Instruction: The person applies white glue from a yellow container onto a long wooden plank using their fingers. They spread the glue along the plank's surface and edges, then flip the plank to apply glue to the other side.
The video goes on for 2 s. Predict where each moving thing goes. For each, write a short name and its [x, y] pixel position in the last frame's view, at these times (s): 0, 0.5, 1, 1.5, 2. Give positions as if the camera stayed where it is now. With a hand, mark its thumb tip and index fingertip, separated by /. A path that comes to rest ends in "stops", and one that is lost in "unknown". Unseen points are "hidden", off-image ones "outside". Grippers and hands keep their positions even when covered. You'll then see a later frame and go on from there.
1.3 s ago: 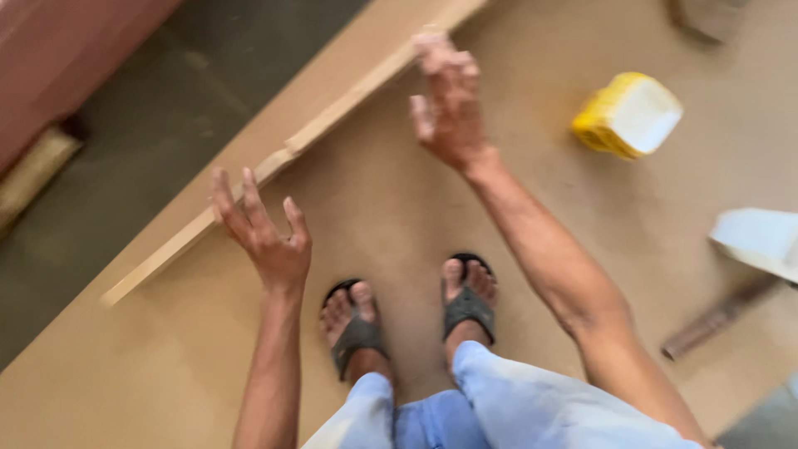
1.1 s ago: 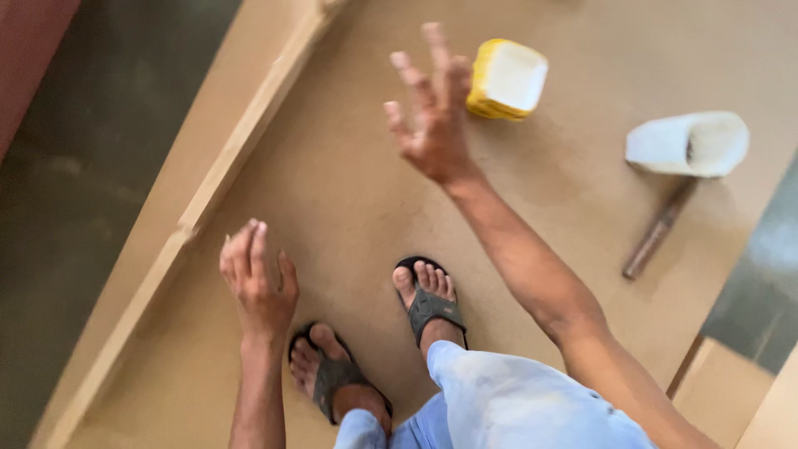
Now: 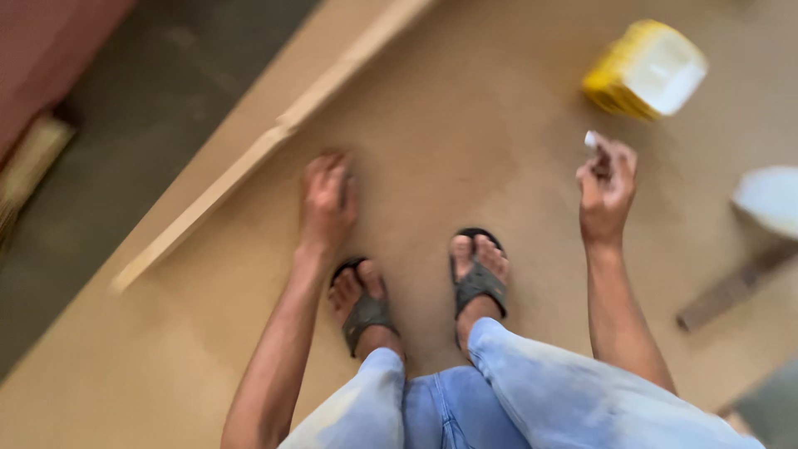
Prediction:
left hand: [350, 180]/[347, 156] [312, 196]/[295, 169] [307, 192]/[290, 160] [311, 190]/[293, 159] [335, 193]/[322, 166]
right hand: [577, 170]/[585, 139] [342, 164]/[309, 126] [338, 157]/[305, 116] [333, 154]/[301, 119] [467, 127]/[481, 76]

